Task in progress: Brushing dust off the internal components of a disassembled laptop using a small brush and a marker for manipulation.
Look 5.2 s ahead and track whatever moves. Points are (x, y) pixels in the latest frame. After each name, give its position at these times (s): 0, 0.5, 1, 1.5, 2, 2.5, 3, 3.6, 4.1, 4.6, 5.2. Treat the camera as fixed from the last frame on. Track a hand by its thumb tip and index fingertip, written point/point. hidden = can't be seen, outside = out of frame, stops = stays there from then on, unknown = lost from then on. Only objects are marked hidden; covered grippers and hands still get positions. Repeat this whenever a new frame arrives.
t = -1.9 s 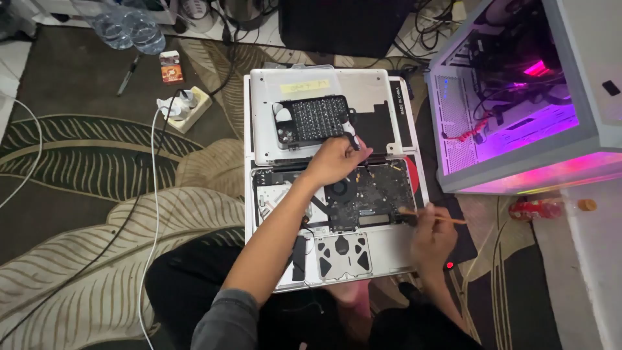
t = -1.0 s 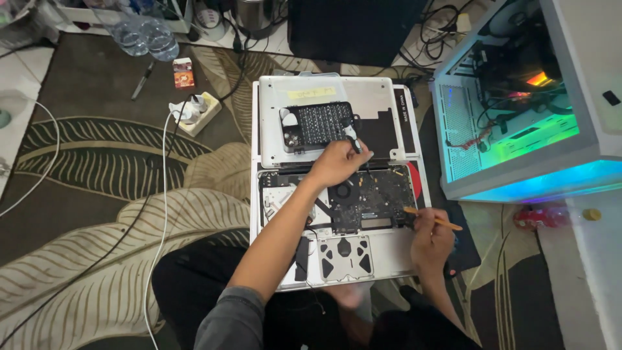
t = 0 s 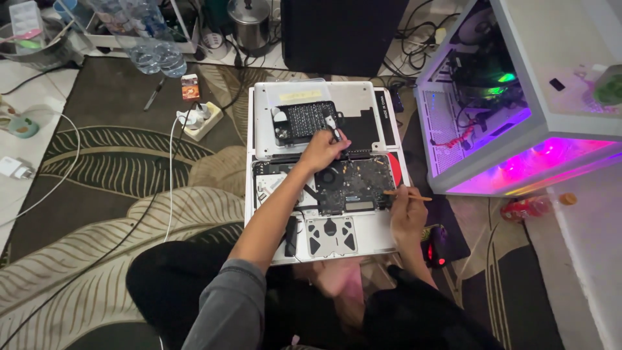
black and white marker-like tool: (332, 127) (334, 126) (336, 125) (354, 136) stops
left hand: (347, 146)/(346, 150) (347, 144)/(347, 146) (347, 140)/(348, 145) (366, 153)/(367, 156) (366, 160)/(354, 171) (363, 160)/(352, 171) (361, 160)/(350, 171) (363, 163)/(353, 172) (362, 162)/(356, 168) stops
right hand: (403, 189)/(394, 196) (402, 189)/(392, 197) (409, 189)/(396, 203) (395, 183)/(383, 195) (389, 187)/(380, 197) (394, 190)/(385, 199) (400, 195)/(388, 206) (393, 190)/(381, 201) (400, 191)/(386, 203) (411, 191)/(393, 203) (408, 190)/(392, 204)

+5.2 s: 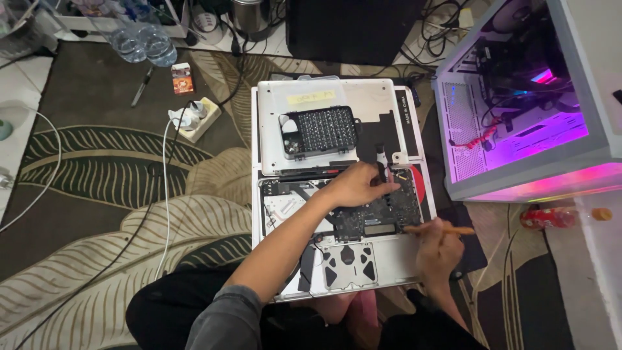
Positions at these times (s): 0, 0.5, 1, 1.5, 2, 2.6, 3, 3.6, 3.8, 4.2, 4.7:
small orange-handled brush: (439, 229) (435, 228) (438, 228) (436, 226) (435, 231) (429, 227) (429, 233) (426, 231) (426, 232) (429, 230) (431, 228)
right hand: (439, 220)/(419, 232) (436, 219)/(417, 231) (439, 218)/(419, 231) (434, 217)/(417, 226) (429, 219)/(415, 227) (424, 220)/(410, 231) (425, 226)/(409, 233) (419, 223)/(407, 233) (423, 223)/(409, 233) (423, 223)/(409, 236) (428, 221)/(413, 232)

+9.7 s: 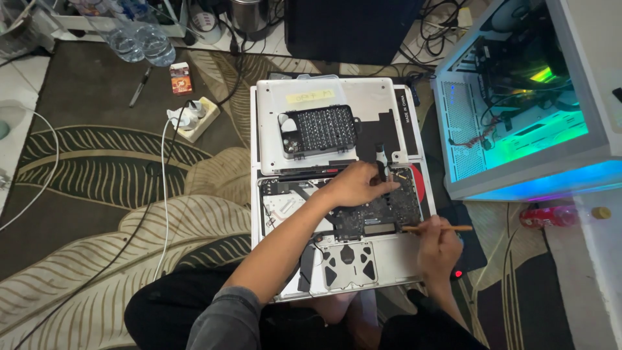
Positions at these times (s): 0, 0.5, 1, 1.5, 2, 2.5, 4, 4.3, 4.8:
small orange-handled brush: (437, 228) (436, 228) (436, 227) (438, 226) (439, 226) (433, 225) (387, 146) (405, 149) (410, 171)
black and white marker-like tool: (382, 160) (382, 161) (381, 161) (382, 161) (382, 161) (378, 162) (351, 88) (355, 112) (333, 149)
left hand: (388, 186)/(381, 190) (388, 186)/(383, 190) (389, 188)/(381, 191) (387, 188)/(382, 190) (387, 186)/(382, 190) (389, 191)/(381, 193) (347, 115)/(328, 111) (357, 137)/(337, 136) (349, 166)/(334, 175)
right hand: (437, 219)/(418, 230) (435, 218)/(417, 228) (436, 216)/(418, 232) (438, 216)/(418, 228) (440, 216)/(418, 230) (429, 216)/(414, 226) (381, 140)/(376, 156) (400, 148)/(398, 161) (405, 164)/(393, 171)

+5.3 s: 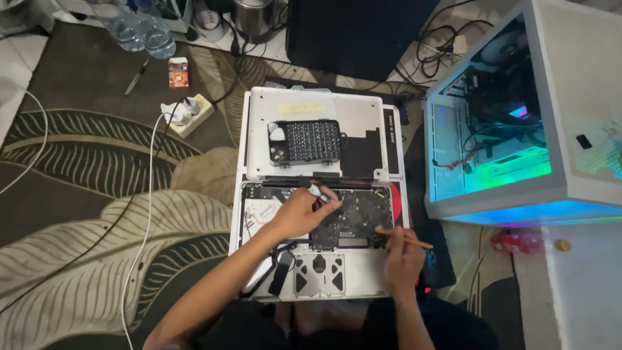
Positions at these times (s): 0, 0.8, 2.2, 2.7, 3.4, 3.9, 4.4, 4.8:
small orange-handled brush: (404, 238) (413, 223) (417, 219) (422, 211) (417, 211) (408, 207) (396, 210) (380, 212)
right hand: (398, 231)/(387, 236) (406, 215)/(395, 228) (413, 210)/(398, 214) (420, 203)/(406, 205) (417, 203)/(401, 208) (403, 201)/(389, 206) (388, 202)/(376, 207) (372, 207)/(364, 216)

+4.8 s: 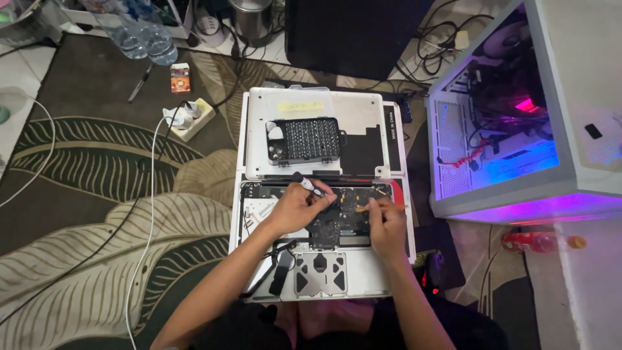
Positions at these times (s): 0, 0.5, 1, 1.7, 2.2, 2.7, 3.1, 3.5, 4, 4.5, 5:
small orange-handled brush: (381, 207) (382, 195) (380, 202) (371, 212) (371, 207) (372, 213) (370, 211) (377, 205) (377, 201) (375, 210) (370, 219)
right hand: (373, 202)/(365, 212) (375, 189)/(366, 199) (370, 195)/(365, 214) (357, 210)/(353, 224) (360, 202)/(357, 216) (359, 210)/(360, 229) (355, 209)/(354, 218) (361, 200)/(359, 211) (366, 196)/(360, 208) (361, 205)/(357, 216) (349, 216)/(353, 231)

